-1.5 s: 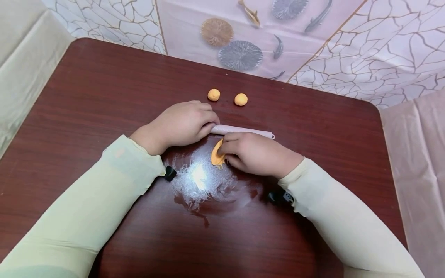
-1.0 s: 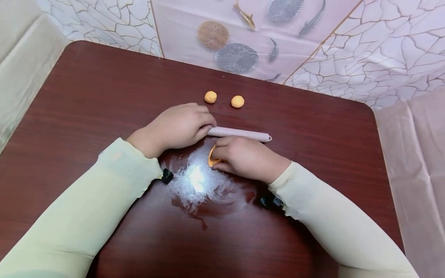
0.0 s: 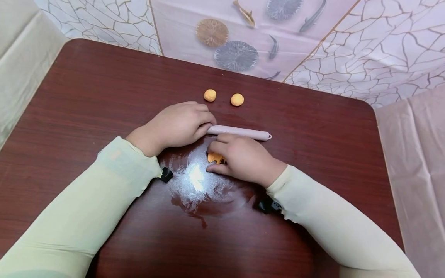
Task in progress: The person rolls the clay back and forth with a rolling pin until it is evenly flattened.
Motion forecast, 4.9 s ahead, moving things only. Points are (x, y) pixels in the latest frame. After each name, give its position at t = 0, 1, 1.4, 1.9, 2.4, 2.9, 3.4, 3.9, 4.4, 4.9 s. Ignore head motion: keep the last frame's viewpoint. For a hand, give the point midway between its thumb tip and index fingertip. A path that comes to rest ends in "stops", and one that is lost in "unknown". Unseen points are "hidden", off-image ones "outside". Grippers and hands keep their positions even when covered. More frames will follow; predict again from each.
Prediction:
right hand: (214, 161) (223, 156) (218, 162) (222, 165) (223, 172) (222, 168) (218, 164) (216, 154) (221, 158) (223, 153)

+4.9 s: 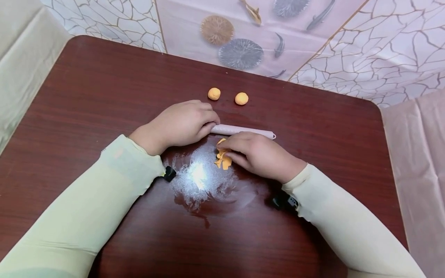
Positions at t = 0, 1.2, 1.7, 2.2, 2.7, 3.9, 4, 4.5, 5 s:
pale pink rolling pin: (225, 130) (222, 150) (224, 153) (224, 161) (223, 175) (223, 165) (224, 162) (225, 151) (225, 140)
left hand: (220, 126) (213, 151) (222, 153) (216, 171) (214, 208) (218, 188) (219, 184) (223, 156) (224, 132)
right hand: (227, 153) (244, 158) (238, 152) (234, 174) (235, 204) (233, 188) (232, 183) (233, 155) (233, 138)

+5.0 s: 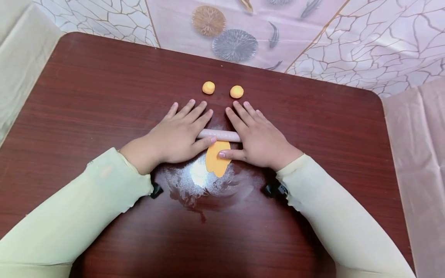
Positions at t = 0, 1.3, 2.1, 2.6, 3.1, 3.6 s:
pale pink rolling pin: (219, 135) (217, 165) (218, 165) (220, 149) (224, 135) (219, 124)
right hand: (228, 132) (227, 200) (230, 202) (232, 164) (236, 125) unknown

